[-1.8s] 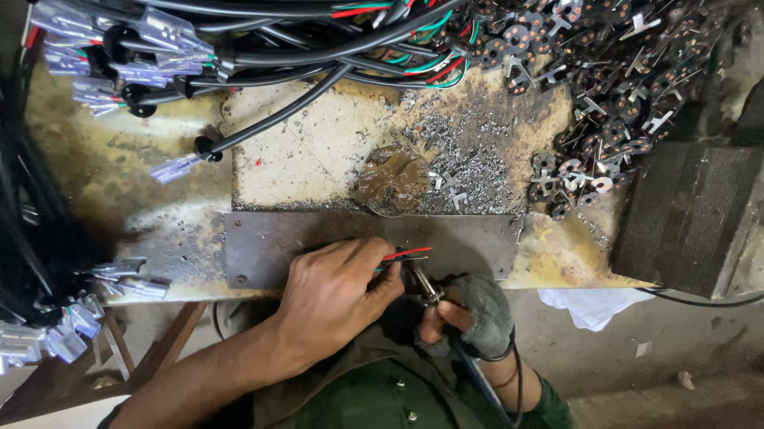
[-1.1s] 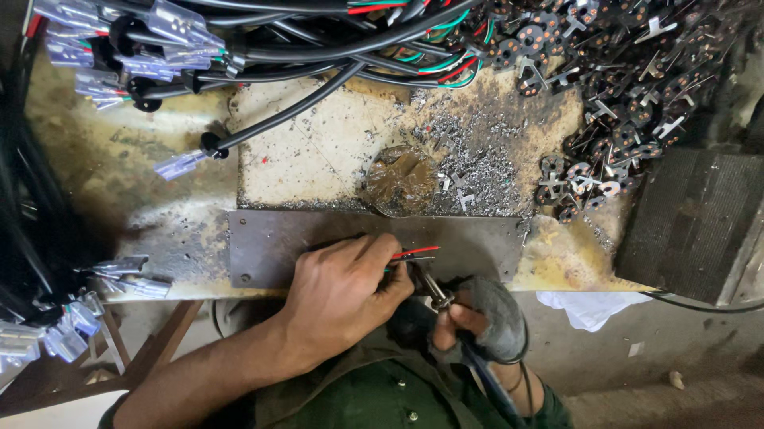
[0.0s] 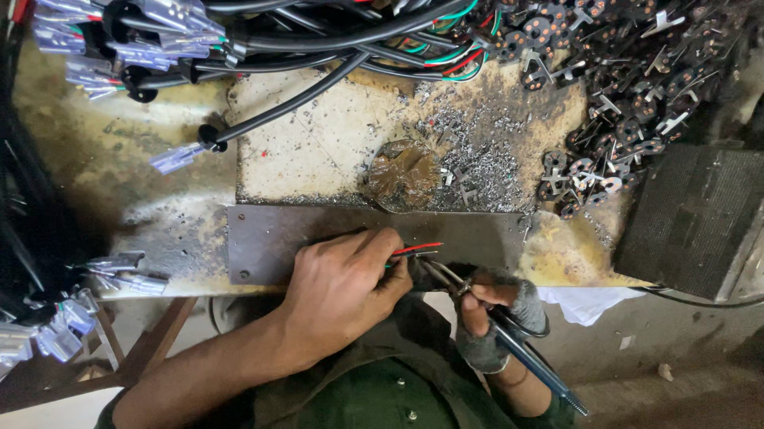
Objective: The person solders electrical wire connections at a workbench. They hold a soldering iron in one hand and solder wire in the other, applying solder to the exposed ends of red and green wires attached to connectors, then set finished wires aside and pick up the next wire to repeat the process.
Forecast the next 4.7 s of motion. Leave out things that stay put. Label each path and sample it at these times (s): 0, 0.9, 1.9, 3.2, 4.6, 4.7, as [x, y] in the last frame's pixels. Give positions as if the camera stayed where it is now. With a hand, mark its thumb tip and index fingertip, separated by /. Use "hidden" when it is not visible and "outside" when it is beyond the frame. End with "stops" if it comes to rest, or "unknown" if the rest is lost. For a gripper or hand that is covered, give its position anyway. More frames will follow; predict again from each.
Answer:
blue-handled soldering iron: [498, 327] [449, 320] [480, 305] [492, 289] [445, 294] [447, 292]
black cable with red and green wires: [398, 254] [397, 255] [407, 256] [410, 260] [407, 253] [400, 272]
left hand: [405, 267]/[388, 259] [405, 266]/[389, 257] [406, 267]/[397, 253] [411, 264]/[409, 252] [403, 257]/[399, 249] [412, 272]/[408, 264]
right hand: [471, 295]/[486, 286] [417, 304]/[435, 291] [449, 274]/[471, 272] [434, 256]/[494, 249] [450, 255]/[409, 245] [465, 254]/[437, 254]

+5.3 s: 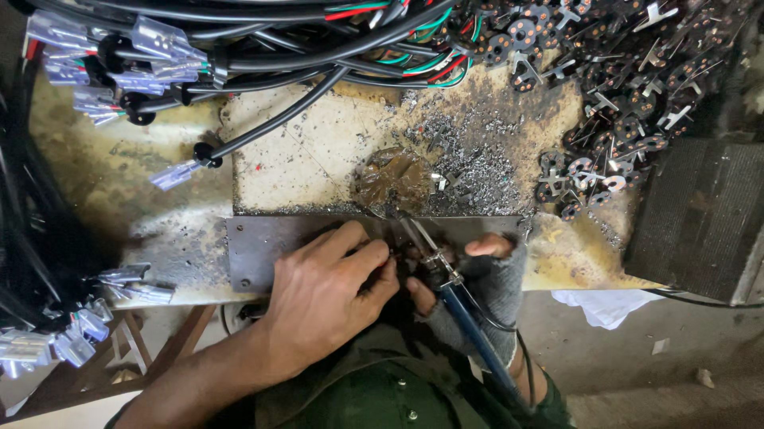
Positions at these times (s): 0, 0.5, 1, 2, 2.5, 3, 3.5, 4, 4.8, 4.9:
blue-handled soldering iron: [457, 307] [472, 340] [482, 337] [475, 336] [476, 335] [490, 332] [493, 301] [563, 158] [460, 289] [453, 292]
right hand: [424, 288]/[466, 263] [461, 299]/[460, 310] [462, 283]/[470, 294] [457, 305]/[466, 297] [459, 302]/[466, 297] [469, 295]/[478, 290] [463, 297]/[471, 268] [622, 84]/[558, 113] [465, 264]/[457, 245] [455, 277]/[449, 257]

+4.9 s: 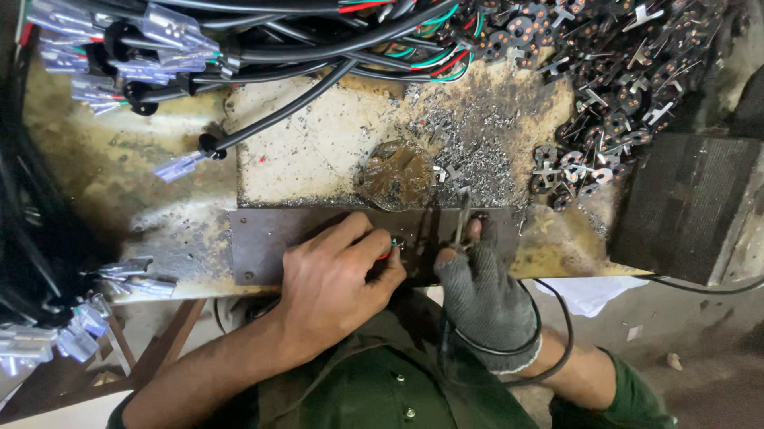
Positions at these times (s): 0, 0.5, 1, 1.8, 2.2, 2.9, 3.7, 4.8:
blue-handled soldering iron: [454, 280] [500, 266] [470, 266] [463, 266] [464, 272] [491, 277] [476, 272] [484, 282]
black cable with red and green wires: [384, 255] [391, 249] [391, 250] [331, 53] stops
black cable with red and green wires: hidden hidden hidden hidden hidden [384, 286] [388, 252] [391, 257]
small black contact disc with metal tab: [481, 219] [447, 234] [430, 239] [419, 234] stops
left hand: [396, 257]/[379, 256] [399, 250]/[382, 255] [397, 256]/[380, 259] [110, 195]/[54, 145] [33, 210]/outside [376, 316]/[373, 290] [384, 260]/[385, 246] [401, 261]/[404, 245]
right hand: [455, 266]/[450, 247] [441, 241]/[499, 226] [421, 243]/[467, 233] [410, 244]/[461, 239] [409, 246]/[465, 240] [445, 250]/[489, 248] [418, 253]/[425, 250] [427, 259]/[468, 253]

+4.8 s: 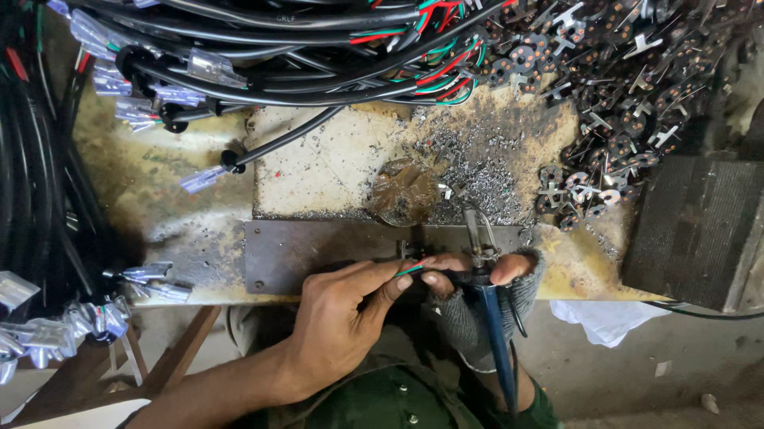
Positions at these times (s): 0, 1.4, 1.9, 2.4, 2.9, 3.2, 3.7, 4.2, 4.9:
blue-handled soldering iron: [491, 304] [494, 304] [487, 300] [455, 305] [495, 336] [496, 324] [480, 316] [461, 347] [500, 348]
black cable with red and green wires: [396, 275] [383, 289] [396, 264] [385, 220] [392, 274] [391, 272] [393, 270] [397, 267] [397, 265]
left hand: [405, 280]/[409, 264] [413, 290]/[411, 278] [408, 265]/[401, 255] [398, 224]/[386, 224] [410, 277]/[409, 263] [409, 276]/[409, 263] [412, 274]/[407, 262] [413, 274]/[402, 265] [411, 274]/[399, 268]
right hand: [433, 278]/[475, 275] [432, 271]/[468, 265] [423, 272]/[439, 274] [450, 269]/[424, 266] [468, 303]/[482, 295] [466, 302]/[483, 282] [446, 300]/[490, 277] [446, 330]/[442, 341] [472, 313]/[479, 311]

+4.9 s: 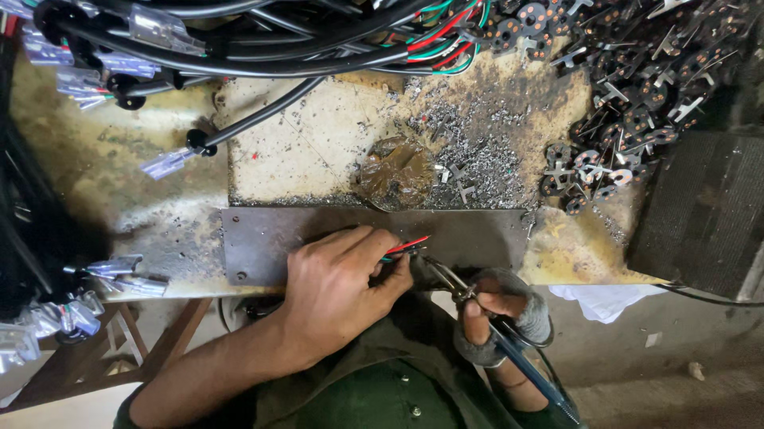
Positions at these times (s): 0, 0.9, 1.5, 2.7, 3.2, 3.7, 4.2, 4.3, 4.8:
blue-handled soldering iron: [498, 334] [485, 334] [470, 313] [447, 326] [477, 281] [482, 288] [478, 285] [478, 286] [454, 297]
black cable with red and green wires: [389, 251] [393, 252] [393, 250] [395, 250] [395, 250] [407, 253] [389, 196] [389, 194] [394, 245]
small black contact disc with metal tab: [413, 249] [413, 249] [413, 249] [413, 249] [412, 240] [411, 231] [411, 222] [414, 217] [415, 245]
left hand: [405, 261]/[392, 254] [406, 258]/[391, 254] [406, 259]/[389, 254] [408, 255]/[390, 253] [406, 263]/[397, 245] [407, 257]/[407, 245] [387, 200]/[372, 213] [389, 190]/[371, 203] [393, 253]/[386, 257]
right hand: [469, 298]/[477, 296] [468, 290]/[460, 296] [453, 299]/[467, 295] [430, 314]/[430, 307] [421, 249]/[463, 239] [430, 249]/[479, 248] [417, 252]/[422, 246] [420, 253]/[424, 251] [440, 264]/[416, 257]

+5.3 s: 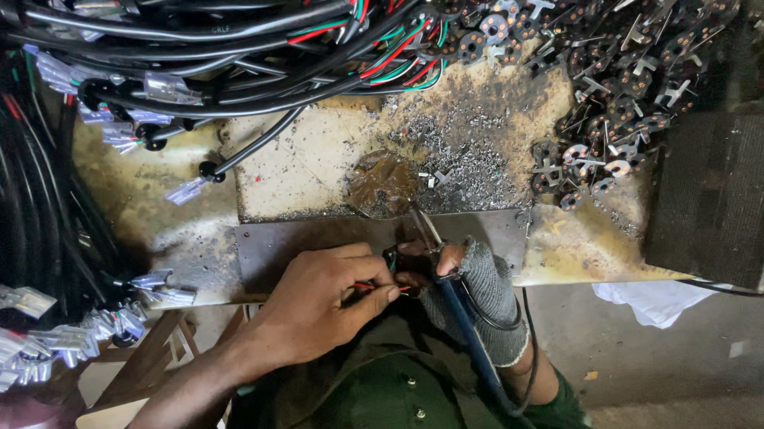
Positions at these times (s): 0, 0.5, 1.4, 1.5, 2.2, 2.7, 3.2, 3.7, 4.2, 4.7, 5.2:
blue-handled soldering iron: [457, 306] [459, 308] [478, 337] [481, 335] [508, 335] [507, 334] [490, 338] [500, 335] [505, 292] [525, 217] [510, 283]
black cable with red and green wires: [370, 287] [378, 274] [385, 254] stops
left hand: [391, 296]/[380, 291] [390, 269]/[382, 267] [388, 269]/[377, 266] [388, 269]/[377, 263] [389, 271]/[377, 264] [390, 270]/[378, 261] [389, 268]/[377, 263] [389, 267]/[379, 263] stops
right hand: [450, 261]/[440, 268] [418, 288]/[436, 268] [465, 315]/[474, 306] [460, 308]/[472, 308] [479, 298]/[481, 303] [481, 292]/[484, 303] [464, 308]/[468, 318] [461, 307]/[465, 317] [462, 295]/[465, 267] [566, 195]/[540, 193] [476, 231]/[511, 243]

